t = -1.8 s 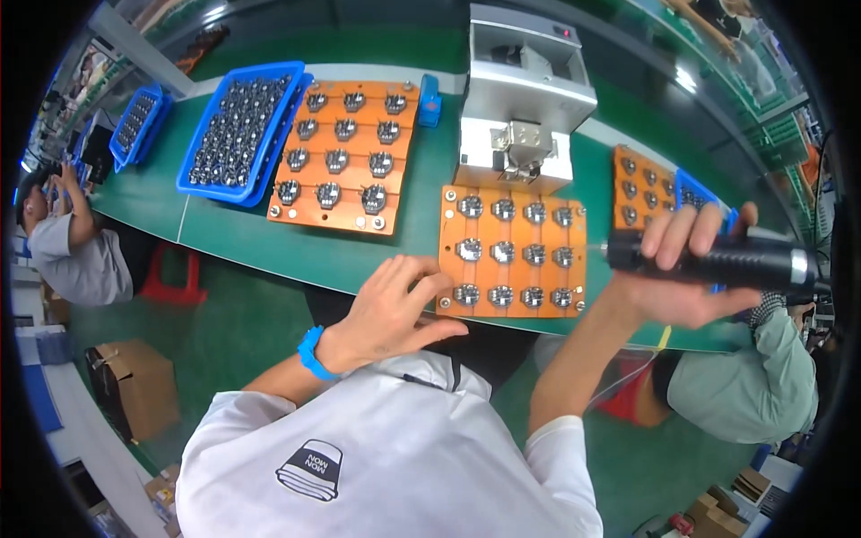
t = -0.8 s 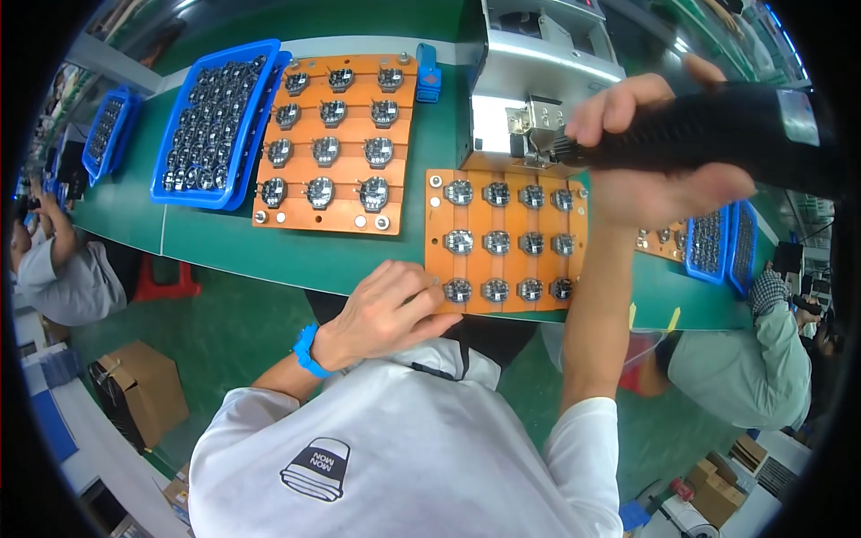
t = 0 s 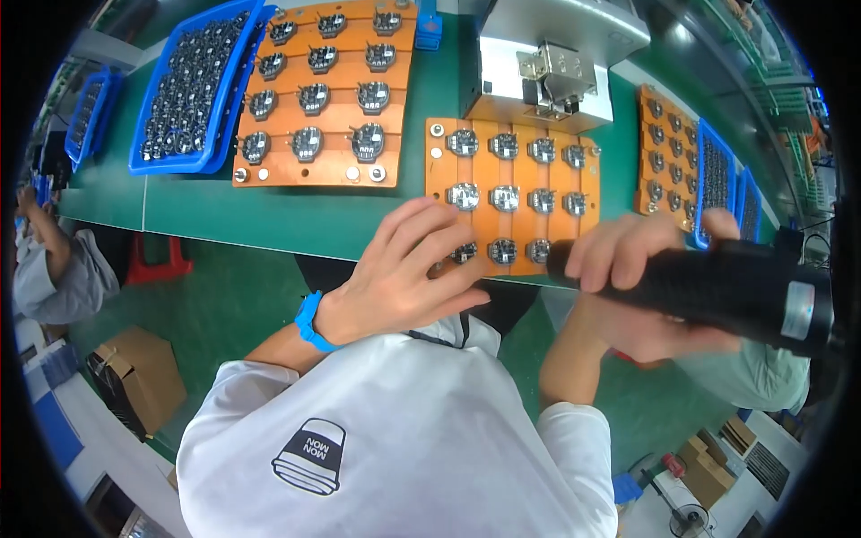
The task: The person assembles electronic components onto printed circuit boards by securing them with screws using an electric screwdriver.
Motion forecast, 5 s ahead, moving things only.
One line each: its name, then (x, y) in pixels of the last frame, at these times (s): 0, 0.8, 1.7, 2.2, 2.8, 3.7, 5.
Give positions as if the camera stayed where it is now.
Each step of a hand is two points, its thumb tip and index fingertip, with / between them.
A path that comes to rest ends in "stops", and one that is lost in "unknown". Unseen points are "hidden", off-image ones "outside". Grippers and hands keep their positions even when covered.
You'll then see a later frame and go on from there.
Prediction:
black electric screwdriver: (693, 285) (650, 330) (730, 98) (714, 98) (709, 172) (734, 128) (696, 185)
left hand: (473, 292)/(475, 265) (473, 279)/(482, 260) (474, 278)/(484, 259) (480, 287)/(489, 258) (538, 283)/(536, 217) (536, 271)/(533, 223) (534, 266)/(511, 229)
right hand: (737, 363)/(726, 187) (666, 405)/(664, 234) unknown

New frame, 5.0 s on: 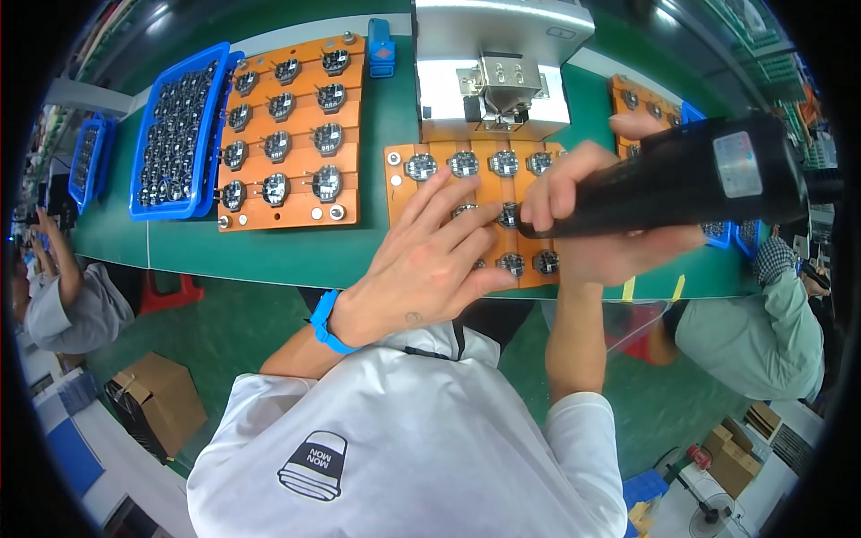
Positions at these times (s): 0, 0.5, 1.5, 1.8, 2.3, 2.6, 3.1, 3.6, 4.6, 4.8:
black electric screwdriver: (662, 182) (663, 217) (691, 174) (678, 47) (710, 204) (692, 264) (671, 273) (672, 268) (667, 289) (665, 277)
left hand: (506, 280)/(480, 245) (504, 282)/(482, 246) (507, 282)/(493, 244) (506, 281)/(491, 241) (501, 288)/(497, 255) (497, 304)/(499, 272) (498, 306)/(501, 272) (499, 298)/(508, 273) (496, 290)/(504, 272) (492, 285)/(503, 268)
right hand: (716, 254)/(613, 103) (665, 285)/(586, 101) (751, 268)/(665, 53) (733, 119)/outside (769, 311)/(703, 77) (721, 348)/(679, 169) (693, 350)/(653, 201) (693, 354)/(655, 176) (679, 370)/(665, 190) (694, 344)/(654, 169)

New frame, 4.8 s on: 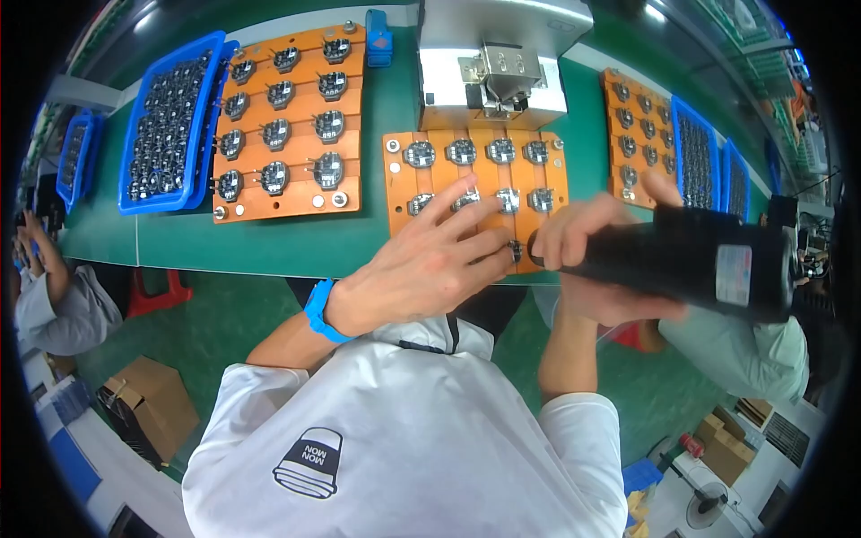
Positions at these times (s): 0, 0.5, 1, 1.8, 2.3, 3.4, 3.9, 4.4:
black electric screwdriver: (666, 260) (684, 56) (693, 69) (691, 77) (716, 174) hidden (654, 318) (646, 326)
right hand: (695, 323)/(654, 158) (775, 196)/outside (769, 193)/(608, 51) (757, 190)/outside (782, 302)/(751, 68) unknown

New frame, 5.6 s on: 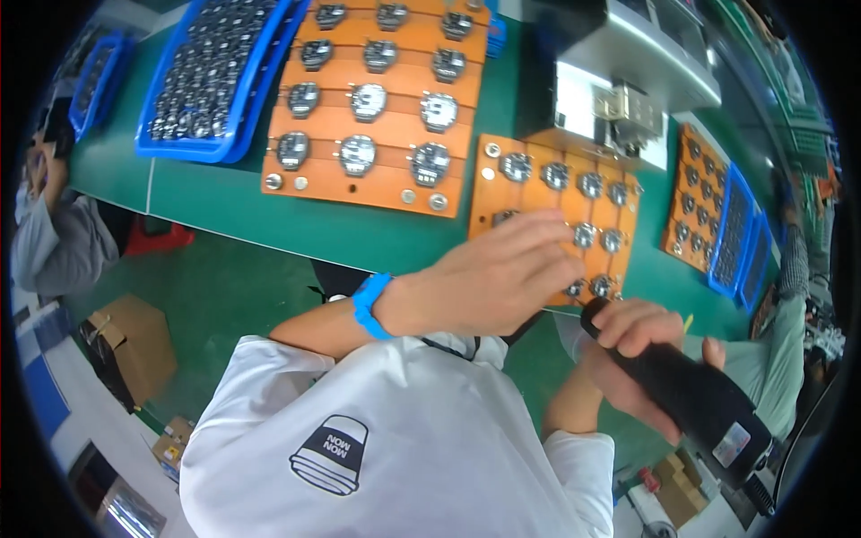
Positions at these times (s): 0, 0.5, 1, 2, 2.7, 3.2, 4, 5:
black electric screwdriver: (679, 386) (680, 378) (688, 379) (769, 261) (789, 144) (794, 171) (747, 249) (739, 261)
orange fixture plate with twelve circuit boards: (557, 226) (557, 226) (550, 227) (525, 222) (535, 227) (539, 229) (533, 225) (532, 225)
left hand: (548, 277)/(575, 264) (529, 294)/(551, 270) (478, 307)/(473, 281) (454, 298)/(442, 281) (498, 305)/(513, 293) (533, 282)/(550, 262) (575, 301)/(582, 246) (570, 301)/(580, 247)
right hand: (685, 440)/(672, 342) (665, 456)/(739, 311) (700, 424)/(745, 299) (801, 346)/(800, 209) (815, 233)/(708, 83) (788, 197)/(758, 91) (758, 313)/(735, 173) (757, 319)/(741, 183)

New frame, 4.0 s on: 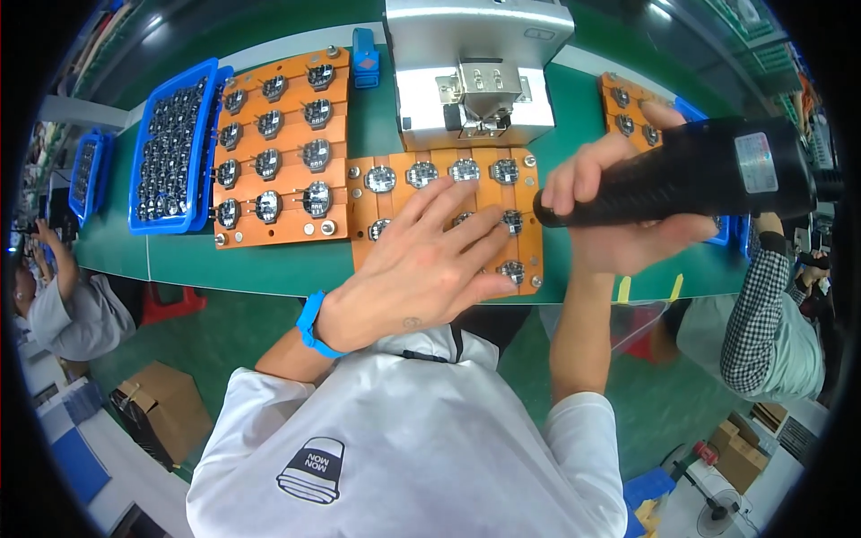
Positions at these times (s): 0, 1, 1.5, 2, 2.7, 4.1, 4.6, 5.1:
black electric screwdriver: (679, 175) (674, 193) (669, 196) (691, 119) (692, 149) (653, 272) (651, 251) (656, 244)
right hand: (721, 248)/(636, 96) (724, 255)/(644, 102) (697, 282)/(626, 118) (806, 228)/outside (776, 260)/(671, 16) (677, 337)/(624, 165) (676, 321)/(610, 131) (697, 305)/(627, 125)

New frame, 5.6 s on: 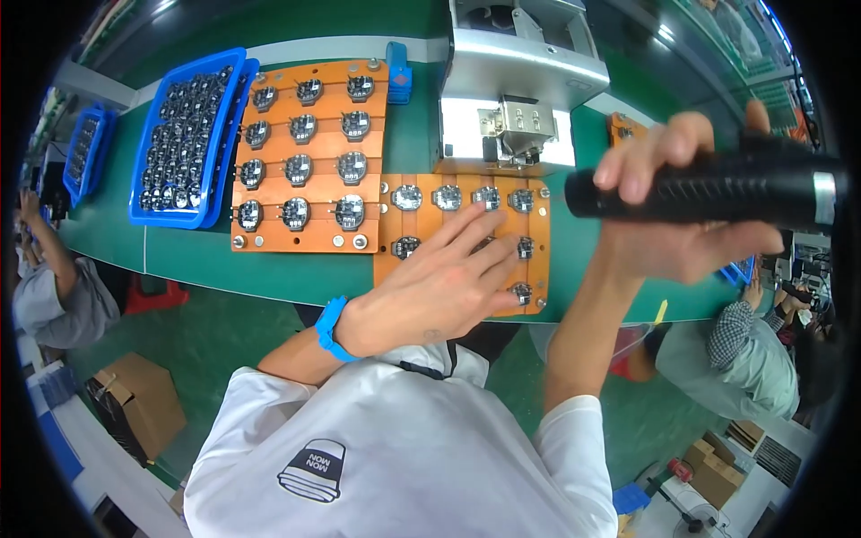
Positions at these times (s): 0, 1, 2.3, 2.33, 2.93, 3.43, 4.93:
black electric screwdriver: (713, 190) (684, 320) (704, 220) (699, 202) (662, 119) (670, 330) (662, 344)
left hand: (510, 307)/(512, 258) (498, 327)/(511, 297) (499, 331)/(506, 304) (500, 331)/(506, 303) (497, 332)/(510, 303) (492, 330)/(507, 299) (502, 317)/(507, 302)
right hand: (774, 278)/(752, 99) (705, 399)/(715, 244) (759, 331)/(748, 118) (760, 319)/(744, 99) (737, 190)/(590, 38) (699, 407)/(690, 257) (684, 405)/(678, 280)

